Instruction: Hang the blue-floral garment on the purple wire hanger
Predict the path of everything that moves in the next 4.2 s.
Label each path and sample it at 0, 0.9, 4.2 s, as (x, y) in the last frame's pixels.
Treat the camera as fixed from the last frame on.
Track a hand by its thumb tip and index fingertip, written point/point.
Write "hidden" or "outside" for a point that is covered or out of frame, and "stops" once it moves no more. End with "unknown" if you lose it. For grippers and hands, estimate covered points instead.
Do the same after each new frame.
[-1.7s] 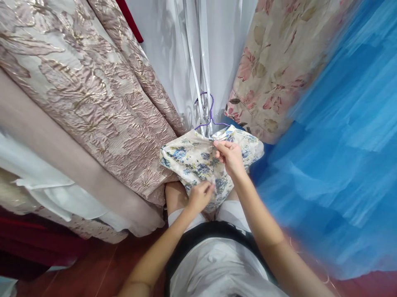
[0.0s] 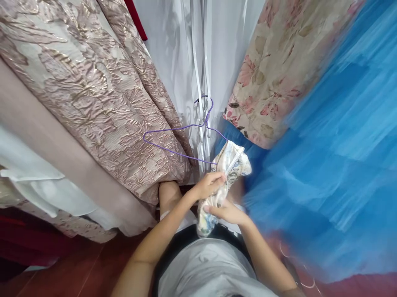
blue-floral garment: (222, 180) (230, 183) (189, 174)
left hand: (226, 181)/(227, 186) (196, 186)/(189, 191) (174, 191)/(180, 189)
right hand: (203, 209)/(202, 203) (262, 144)/(267, 149) (200, 186)/(203, 191)

